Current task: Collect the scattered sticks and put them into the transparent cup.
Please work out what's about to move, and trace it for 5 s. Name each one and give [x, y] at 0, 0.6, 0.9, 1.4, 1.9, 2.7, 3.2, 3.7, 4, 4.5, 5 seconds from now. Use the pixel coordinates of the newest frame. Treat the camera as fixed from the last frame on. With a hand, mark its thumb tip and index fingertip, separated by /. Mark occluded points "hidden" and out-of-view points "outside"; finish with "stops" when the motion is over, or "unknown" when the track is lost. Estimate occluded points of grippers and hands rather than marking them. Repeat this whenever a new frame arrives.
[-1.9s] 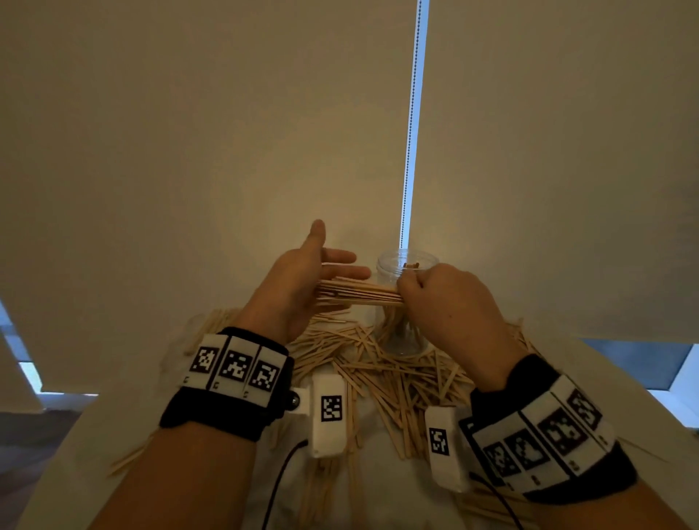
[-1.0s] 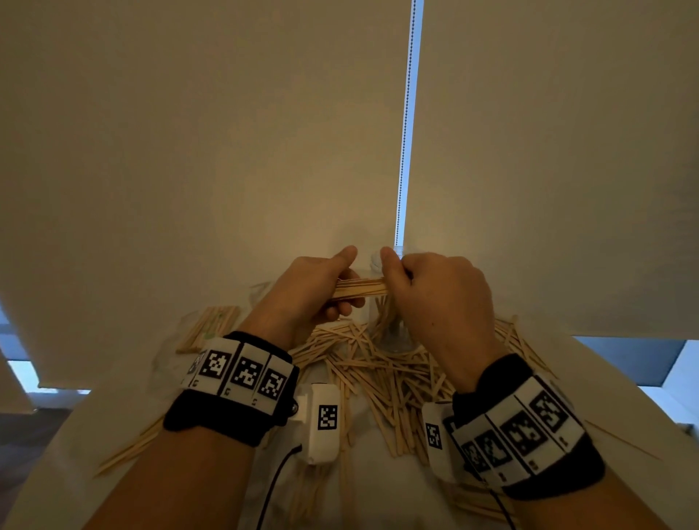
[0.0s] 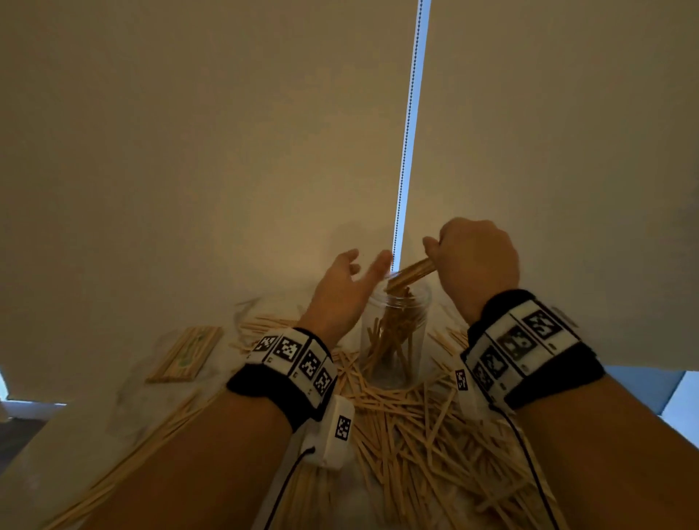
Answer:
bundle of wooden sticks: [415, 272] [393, 327] [395, 342] hidden hidden hidden hidden hidden hidden hidden hidden
bundle of wooden sticks: hidden hidden hidden outside outside outside outside outside [462, 505] [391, 409] [343, 446]
left hand: [389, 253]/[362, 251] [395, 324]/[370, 266] [378, 362]/[349, 346] outside outside [337, 501]/[307, 474] [303, 478]/[301, 490] [308, 404]/[312, 441] [298, 395]/[295, 410] [334, 369]/[339, 397] [359, 364]/[353, 387]
right hand: [431, 234]/[449, 255] [379, 276]/[384, 286] [400, 288]/[419, 315] outside outside outside outside outside [452, 511]/outside [394, 434]/[392, 446] [345, 456]/[344, 468]

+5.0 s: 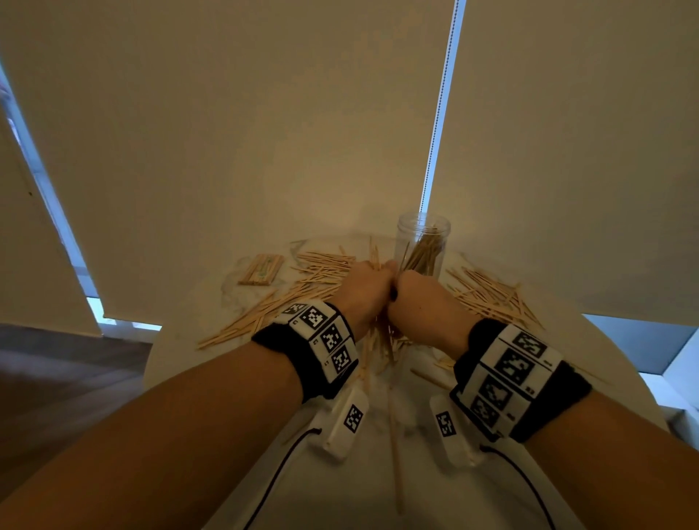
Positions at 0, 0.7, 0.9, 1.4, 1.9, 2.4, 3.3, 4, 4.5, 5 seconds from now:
bundle of wooden sticks: [384, 311] [452, 340] [456, 352] [442, 357] [434, 331] [409, 285] [370, 215] [372, 222] [388, 251] [410, 292]
left hand: [398, 256]/[391, 279] [405, 313]/[376, 303] [405, 326]/[376, 321] [375, 338]/[358, 329] [364, 311]/[361, 325] [401, 250]/[383, 272] [375, 191]/[383, 214] [374, 194]/[382, 213] [414, 251]/[392, 265] [421, 310]/[409, 306]
right hand: [390, 301]/[387, 312] [434, 317]/[481, 332] [420, 334]/[458, 337] [421, 350]/[434, 351] [430, 335]/[434, 340] [403, 286]/[405, 300] [372, 256]/[380, 262] [391, 278]/[391, 289] [431, 225]/[438, 220] [415, 260]/[418, 287]

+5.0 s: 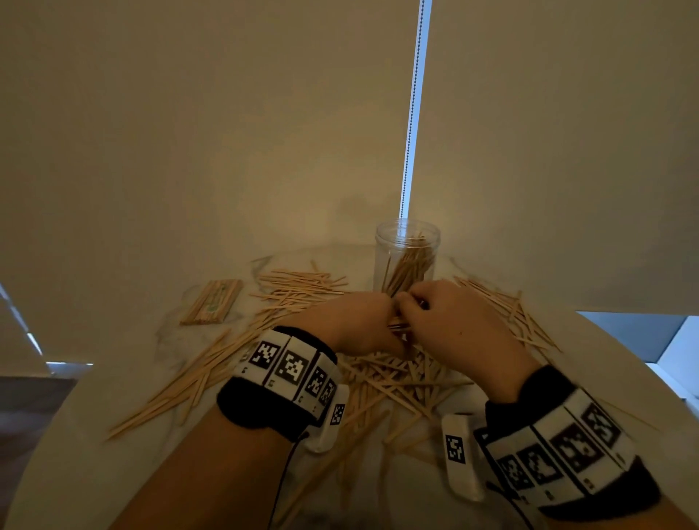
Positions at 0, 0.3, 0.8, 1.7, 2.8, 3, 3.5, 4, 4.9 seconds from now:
bundle of wooden sticks: [398, 326] [403, 320] [387, 293] [412, 298] [410, 257] [408, 276] [403, 278] hidden hidden
bundle of wooden sticks: hidden hidden hidden hidden hidden hidden hidden [214, 376] [270, 395]
left hand: [414, 351]/[398, 346] [426, 346]/[422, 314] [344, 231]/[373, 266] [406, 260]/[388, 316] [431, 259]/[393, 233] [417, 266]/[407, 247] [334, 312]/[329, 278] [228, 343]/[186, 346] [267, 399]/[249, 402]
right hand: [401, 287]/[407, 322] [405, 285]/[417, 323] [427, 268]/[429, 312] [428, 256]/[448, 304] [395, 229]/[413, 225] [407, 222]/[417, 222] [401, 203]/[422, 230] [380, 371]/[438, 379] [364, 391]/[393, 381]

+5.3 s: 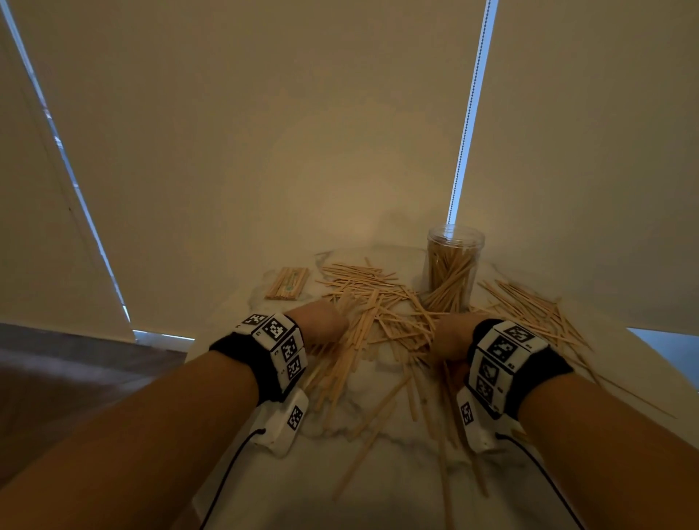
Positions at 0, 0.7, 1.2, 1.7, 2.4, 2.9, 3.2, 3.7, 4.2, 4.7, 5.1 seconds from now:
bundle of wooden sticks: [345, 348] [361, 335] [414, 301] [385, 270] [418, 259] [390, 238] [394, 224] [453, 260] [440, 291] [437, 270] [431, 263]
left hand: [338, 325]/[333, 335] [374, 316]/[384, 326] [429, 250]/[431, 299] [384, 246]/[396, 267] [435, 233]/[439, 257] [385, 210]/[397, 224] [401, 207]/[409, 221] [458, 256]/[442, 287] [459, 320]/[450, 304] [426, 221]/[424, 245] [413, 214]/[439, 246]
right hand: [429, 358]/[440, 356] [439, 345]/[441, 343] [408, 310]/[410, 309] [417, 268]/[410, 283] [425, 263]/[429, 275] [403, 300]/[411, 313] [407, 291]/[408, 296] [499, 204]/[477, 226] [440, 264]/[449, 294] [463, 247]/[474, 272] [452, 241]/[456, 273]

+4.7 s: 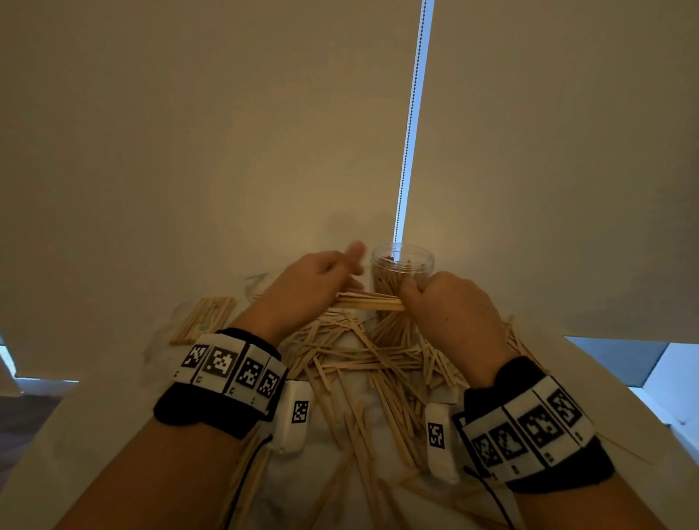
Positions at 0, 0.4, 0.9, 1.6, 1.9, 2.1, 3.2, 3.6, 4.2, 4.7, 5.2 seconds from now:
bundle of wooden sticks: [380, 303] [372, 296] [378, 294] [429, 272] [426, 248] [407, 268] [397, 299] hidden hidden hidden hidden
bundle of wooden sticks: hidden hidden hidden hidden [491, 462] [491, 462] [491, 462] [491, 462] [479, 493] [453, 499] [447, 508]
left hand: [363, 245]/[363, 274] [347, 236]/[381, 274] [372, 263]/[367, 292] [361, 291]/[363, 301] [417, 272]/[359, 235] [427, 280]/[371, 239] [417, 301]/[382, 261] [363, 375]/[324, 375] outside [324, 503]/[296, 475] [307, 481]/[288, 462]
right hand: [410, 274]/[424, 305] [396, 268]/[403, 305] [400, 252]/[414, 297] [459, 251]/[456, 288] [435, 218]/[453, 227] [388, 248]/[414, 246] [389, 222]/[395, 235] [445, 397]/[439, 390] outside/[525, 516] [451, 501]/[480, 517] [454, 516]/[481, 524]

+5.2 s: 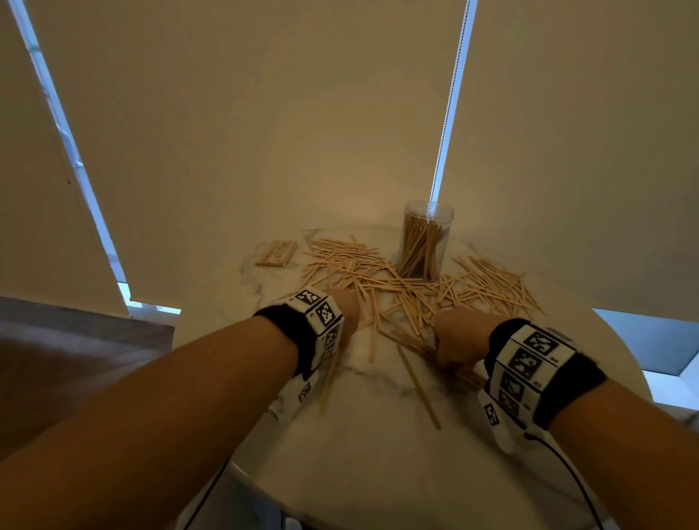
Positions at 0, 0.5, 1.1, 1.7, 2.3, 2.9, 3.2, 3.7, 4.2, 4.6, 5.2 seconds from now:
bundle of wooden sticks: [437, 357] [439, 356] [413, 285] [365, 267] [392, 280] [339, 271] [366, 289] [365, 296] [352, 299] [361, 269] [391, 195]
small bunch of wooden sticks: hidden hidden [405, 370] [405, 370] [405, 370] [407, 373] [402, 364] [413, 355] [419, 323] [416, 254] [395, 187]
left hand: [349, 336]/[337, 328] [335, 328]/[327, 328] [387, 249]/[373, 298] [364, 235]/[378, 270] [421, 249]/[415, 281] [360, 284]/[345, 280] [389, 303]/[361, 299] [366, 319]/[351, 310] [358, 305]/[342, 312] [376, 267]/[376, 274] [393, 186]/[408, 195]
right hand: [440, 359]/[454, 355] [443, 359]/[454, 358] [408, 285]/[406, 292] [379, 266]/[392, 253] [410, 193]/[428, 162] [379, 354]/[421, 351] [402, 369]/[420, 360] [406, 353]/[415, 351] [425, 326]/[434, 338] [414, 247]/[413, 256] [399, 191]/[405, 189]

